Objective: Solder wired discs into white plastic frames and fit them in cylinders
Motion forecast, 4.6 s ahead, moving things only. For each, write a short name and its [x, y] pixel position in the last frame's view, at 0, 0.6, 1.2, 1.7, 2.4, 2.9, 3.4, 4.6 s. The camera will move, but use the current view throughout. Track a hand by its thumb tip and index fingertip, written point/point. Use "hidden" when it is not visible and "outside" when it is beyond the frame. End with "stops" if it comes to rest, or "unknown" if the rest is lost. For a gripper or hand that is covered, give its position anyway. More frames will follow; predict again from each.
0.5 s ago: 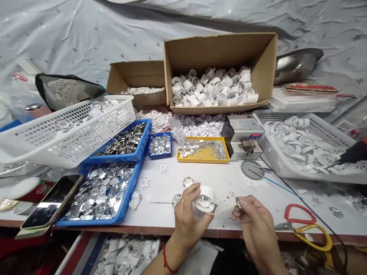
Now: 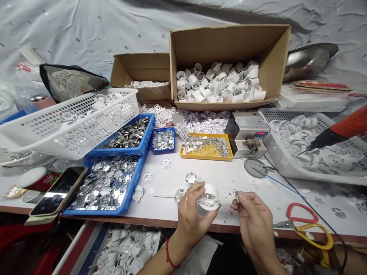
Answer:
orange electric screwdriver: [341, 130] [341, 130] [341, 130] [341, 130] [341, 130] [307, 123] [284, 119] [247, 113]
white round frame with wire: [208, 198] [211, 196] [211, 200] [215, 201] [215, 199] [221, 198] [210, 175] [213, 178]
small metal disc: [237, 198] [213, 197] [210, 199] [216, 202] [215, 198] hidden hidden hidden
left hand: [213, 202]/[205, 191] [210, 199]/[208, 187] [211, 200]/[209, 187] [222, 211]/[217, 188] [217, 207]/[216, 184] [219, 204]/[218, 185] [211, 180]/[205, 170] [210, 181]/[208, 171]
right hand: [240, 193]/[238, 196] [212, 199]/[214, 195] [211, 201]/[209, 199] [216, 199]/[205, 194] [213, 196]/[210, 196] [235, 182]/[238, 175] [257, 111]/[263, 110] [217, 122]/[223, 124]

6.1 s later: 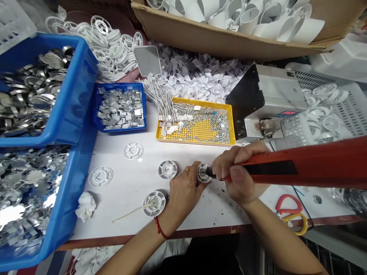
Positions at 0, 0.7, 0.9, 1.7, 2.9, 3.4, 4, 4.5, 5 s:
orange electric screwdriver: [298, 166] outside outside outside [310, 194] [310, 232] hidden hidden hidden
white round frame with wire: [204, 173] [205, 180] [205, 180] [205, 180] [205, 180] [205, 180] [211, 172] [197, 160] [209, 189]
white round frame with wire: [154, 203] [154, 203] [154, 203] [160, 201] [194, 194] [194, 192] [196, 201] [188, 181] [190, 184]
left hand: [203, 177]/[199, 164] [212, 205]/[210, 201] [213, 216]/[207, 211] [173, 183]/[158, 162] [193, 204]/[190, 187] [194, 202]/[191, 186] [188, 202]/[175, 174] [188, 196]/[182, 187] [181, 185]/[171, 176]

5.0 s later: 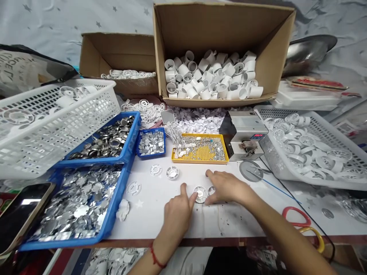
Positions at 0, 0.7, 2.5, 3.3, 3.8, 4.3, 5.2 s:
white round frame with wire: [212, 191] [210, 189] [210, 189] [217, 197] stops
white round frame with wire: [200, 194] [197, 196] [197, 196] [197, 196] [197, 196] [197, 196] [197, 206]
small white plastic pieces: hidden hidden hidden hidden [217, 172] [214, 176] [206, 208]
left hand: [191, 190]/[184, 185] [189, 121]/[186, 119] [189, 189]/[192, 182] [204, 207]/[201, 181] [188, 186]/[190, 174] [167, 197]/[172, 194] [177, 206]/[181, 195]
right hand: [209, 198]/[208, 177] [193, 120]/[195, 116] [220, 81]/[221, 83] [216, 192]/[211, 181] [220, 176]/[219, 170] [214, 181]/[211, 177] [195, 208]/[193, 204]

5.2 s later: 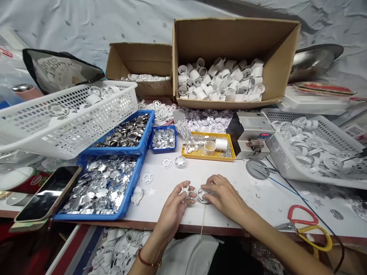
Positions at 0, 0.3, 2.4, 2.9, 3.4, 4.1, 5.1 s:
white round frame with wire: [223, 187] [223, 187] hidden [218, 250] [220, 244] [243, 201] [213, 205]
white round frame with wire: [203, 196] [204, 188] stops
small white plastic pieces: [213, 194] [210, 207] hidden hidden hidden hidden hidden
left hand: [186, 189]/[190, 182] [210, 200]/[213, 190] unknown
right hand: [202, 195]/[200, 191] [212, 213]/[206, 208] unknown

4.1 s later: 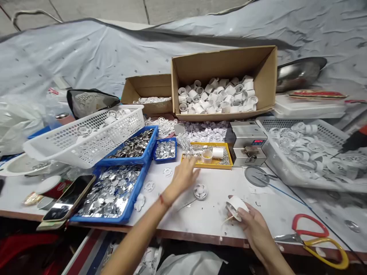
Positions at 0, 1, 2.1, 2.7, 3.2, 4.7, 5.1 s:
white round frame with wire: [237, 209] [202, 210] [238, 224] [189, 226] [190, 232] [202, 223] [204, 223]
white plastic cylinder: [207, 156] [207, 156] [175, 213] [184, 229] [181, 225] [205, 223] [205, 224]
left hand: [201, 174]/[206, 168] [197, 225]/[202, 237] [173, 225]/[173, 196] [166, 231]/[185, 209] [170, 232]/[188, 216] [223, 238]/[216, 214] [219, 231]/[213, 215]
right hand: [234, 207]/[229, 198] [199, 219]/[202, 198] [228, 225]/[235, 202] [198, 231]/[189, 206] [195, 242]/[184, 215] unknown

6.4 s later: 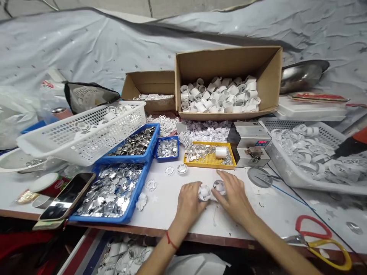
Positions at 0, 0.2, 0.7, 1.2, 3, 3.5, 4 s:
white round frame with wire: [204, 192] [211, 220] [214, 242] [210, 241] hidden hidden hidden
white plastic cylinder: [221, 152] [221, 152] [221, 152] [221, 152] [195, 182] [186, 202] [176, 227]
left hand: [206, 197]/[203, 185] [205, 220]/[208, 207] [235, 274]/[217, 213] [226, 243]/[219, 227] [206, 191]/[195, 165] unknown
right hand: [213, 188]/[215, 172] [208, 230]/[200, 208] [221, 266]/[208, 231] unknown

